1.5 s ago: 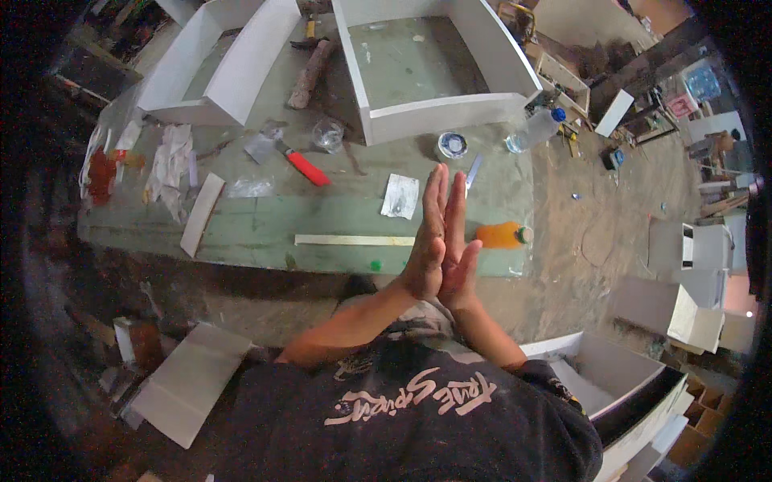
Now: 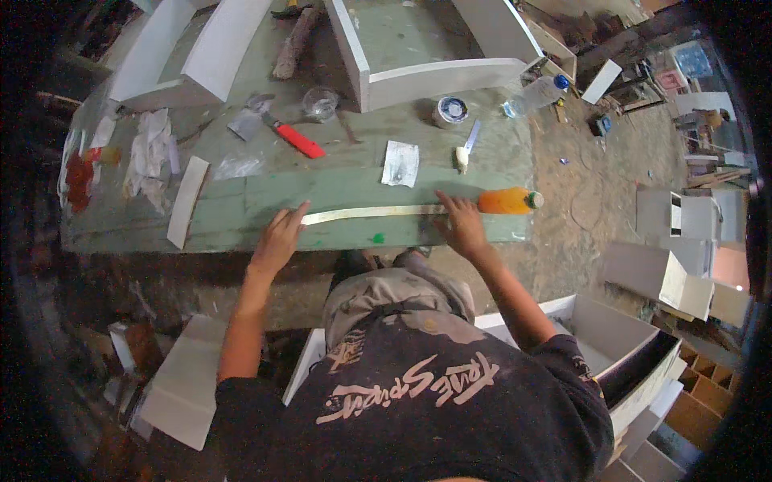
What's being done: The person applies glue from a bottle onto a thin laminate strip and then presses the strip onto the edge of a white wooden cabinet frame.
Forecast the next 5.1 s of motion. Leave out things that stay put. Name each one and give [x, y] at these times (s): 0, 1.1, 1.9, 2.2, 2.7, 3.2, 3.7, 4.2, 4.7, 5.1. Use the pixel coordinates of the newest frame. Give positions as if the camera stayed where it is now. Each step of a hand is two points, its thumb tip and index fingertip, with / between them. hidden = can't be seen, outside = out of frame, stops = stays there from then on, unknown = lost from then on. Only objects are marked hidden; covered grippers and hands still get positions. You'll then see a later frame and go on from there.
thin cream laminate strip: [373, 211] [370, 161] [403, 113] [446, 63] [434, 66] [432, 66] [440, 64] [424, 74] [365, 182] [361, 208]
left hand: [300, 227]/[306, 203] [247, 148]/[263, 113] [307, 120]/[313, 95] [368, 79]/[365, 60] [377, 82]/[372, 71] [375, 84]/[367, 76] [379, 78]/[370, 68] [332, 108]/[327, 84] [285, 201]/[287, 189] [289, 219]/[292, 207]
right hand: [440, 223]/[437, 190] [458, 233]/[464, 216] [507, 135]/[507, 123] [518, 83]/[518, 67] [492, 73]/[494, 63] [502, 63]/[495, 58] [509, 62]/[503, 57] [521, 75]/[509, 59] [460, 189]/[446, 173] [438, 225]/[434, 206]

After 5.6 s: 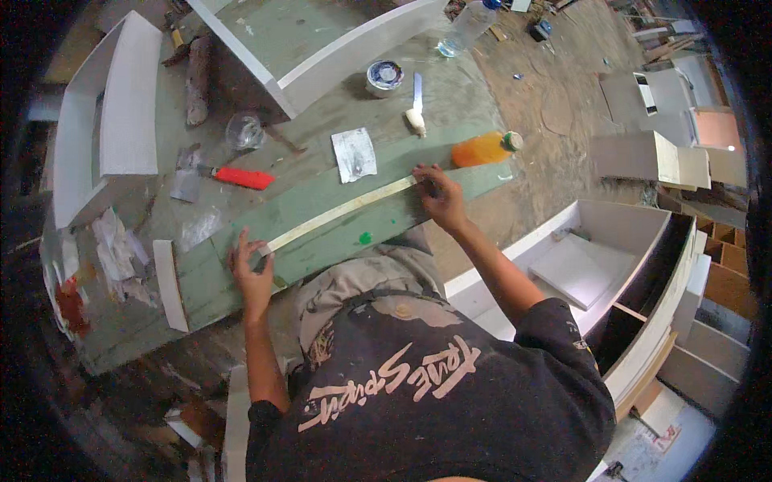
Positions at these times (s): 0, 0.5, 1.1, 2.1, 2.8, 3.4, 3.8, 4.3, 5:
orange glue bottle with green cap: [485, 149] [480, 148] [357, 9] outside [412, 2] outside [380, 20] [241, 206] [191, 299]
flat white rectangular sanding block: [169, 286] [169, 286] [169, 286] [169, 286] [169, 286] [169, 286] [169, 286] [169, 286] [178, 260]
left hand: [271, 256]/[246, 229] [268, 258]/[247, 222] [233, 22]/[230, 10] [243, 17]/[213, 6] [245, 17]/[214, 7] [244, 20]/[211, 11] [240, 20]/[208, 16] [315, 206]/[245, 186] [212, 282]/[180, 302]
right hand: [416, 191]/[414, 172] [494, 148]/[459, 147] [329, 33]/[367, 2] [335, 8]/outside outside outside outside [296, 153]/[279, 194] [188, 253]/[162, 248]

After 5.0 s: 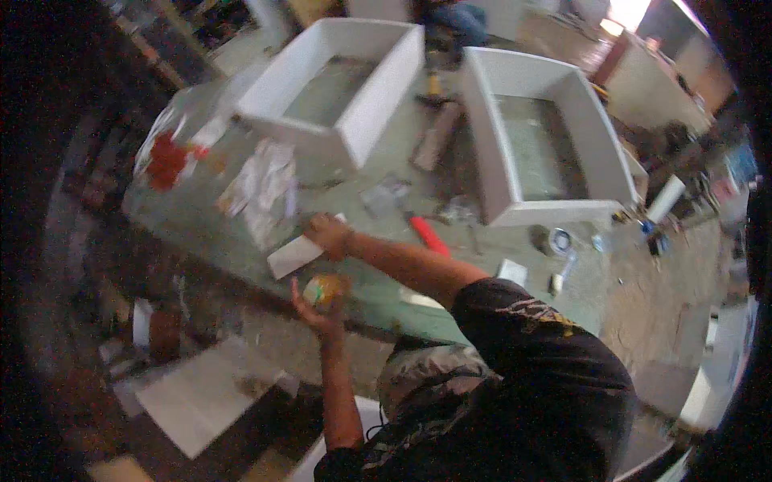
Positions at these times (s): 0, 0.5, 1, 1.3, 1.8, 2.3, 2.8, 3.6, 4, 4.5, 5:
orange glue bottle with green cap: [324, 290] [301, 287] [347, 294] [325, 287] stops
flat white rectangular sanding block: [304, 248] [565, 203] [548, 207] [566, 202] [593, 208] [593, 203] [559, 201] [594, 196] [564, 212] [517, 223] [586, 204]
left hand: [339, 291]/[294, 280] [312, 283]/[280, 282] [377, 306]/[361, 282] [511, 146]/[492, 115] [516, 139]/[487, 117] [514, 131]/[483, 118] [513, 126]/[484, 116] [511, 133]/[482, 115] [511, 136]/[480, 121] [504, 131]/[478, 120] [479, 143]/[467, 112]
right hand: [317, 252]/[299, 229] [552, 230]/[577, 207] [533, 230]/[552, 208] [539, 230]/[556, 209] [581, 229]/[596, 207] [581, 226]/[596, 202] [540, 228]/[558, 203] [589, 216]/[602, 195] [557, 246]/[573, 219] [509, 264]/[522, 224] [575, 219]/[591, 199]

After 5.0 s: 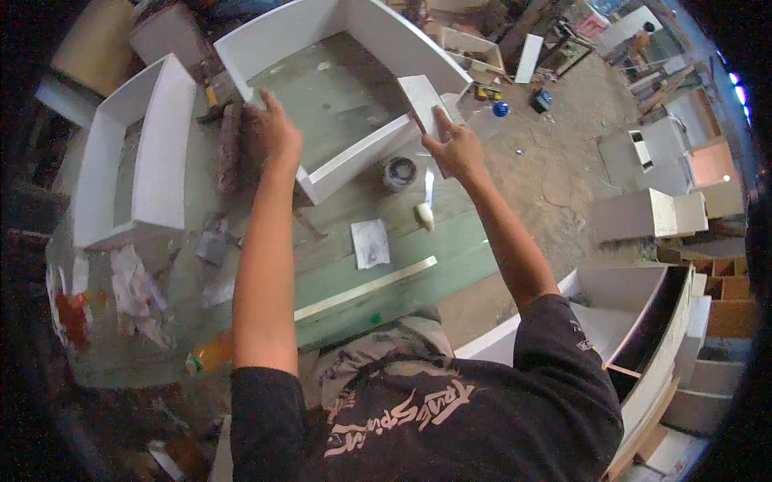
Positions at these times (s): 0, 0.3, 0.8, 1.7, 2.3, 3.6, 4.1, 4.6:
orange glue bottle with green cap: [212, 354] [212, 354] [212, 354] [212, 354] [212, 354] [212, 354] [258, 343] [445, 247]
flat white rectangular sanding block: [431, 116] [327, 170] [426, 108] [358, 133] [417, 131] [470, 233] [468, 226] [468, 226]
left hand: [281, 117]/[254, 95] [283, 118]/[254, 86] [257, 121]/[234, 87] [251, 120]/[224, 95] [250, 112]/[223, 95] [271, 353]/[232, 380] [292, 334]/[250, 310] [362, 190]/[316, 155]
right hand: [424, 138]/[436, 107] [327, 213]/[335, 166] [424, 130]/[436, 100] [357, 165]/[367, 127] [422, 163]/[433, 130] [466, 252]/[479, 232] [288, 318]/[283, 342] [469, 221]/[449, 226]

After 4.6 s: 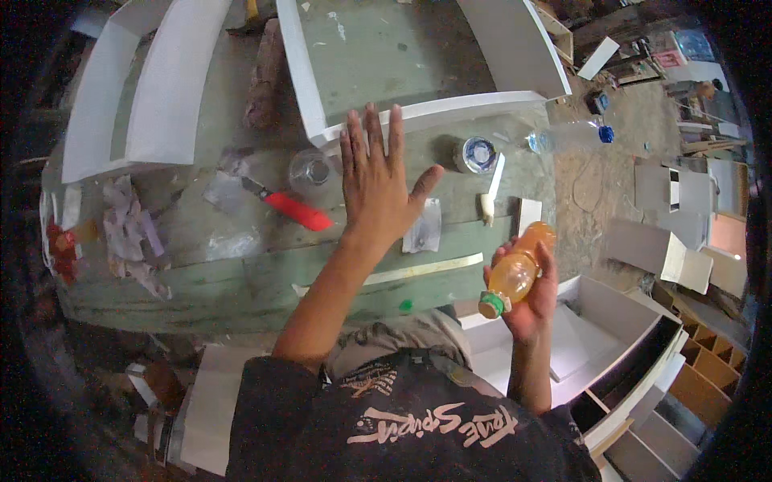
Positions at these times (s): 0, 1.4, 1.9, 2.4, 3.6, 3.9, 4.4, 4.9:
orange glue bottle with green cap: [517, 270] [586, 177] [493, 57] [472, 75] [412, 82] [444, 86] [463, 83] [361, 96]
left hand: [443, 174]/[393, 112] [397, 198]/[367, 145] [275, 57]/[263, 32] [343, 49]/[326, 23] [335, 50]/[319, 29] [333, 46]/[320, 26] [321, 43]/[322, 24] [315, 27]/[320, 14]
right hand: [544, 243]/[519, 238] [612, 185]/[616, 157] [475, 79]/[512, 52] [473, 85]/[502, 37] [526, 125]/[421, 40] [545, 121]/[450, 33] [563, 118]/[475, 40] [459, 86]/[391, 34]

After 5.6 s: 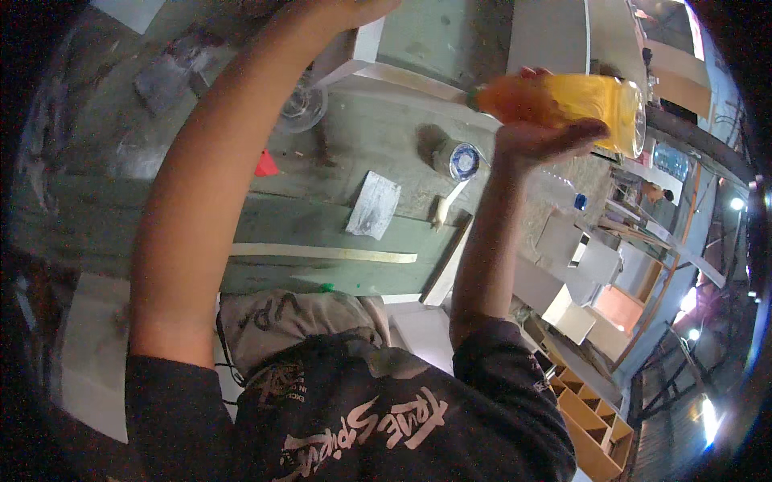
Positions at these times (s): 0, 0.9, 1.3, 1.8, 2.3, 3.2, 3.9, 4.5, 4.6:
orange glue bottle with green cap: [564, 106] [575, 115] [600, 151] [604, 138] [606, 147] [467, 49] [491, 60] [491, 60] [498, 60]
right hand: [603, 131]/[576, 79] [601, 136]/[605, 107] [631, 157]/[621, 144] [627, 127]/[625, 134] [631, 137]/[634, 148] [412, 46]/[474, 11] [536, 87]/[486, 8] [449, 67]/[473, 15] [466, 39]/[489, 12]

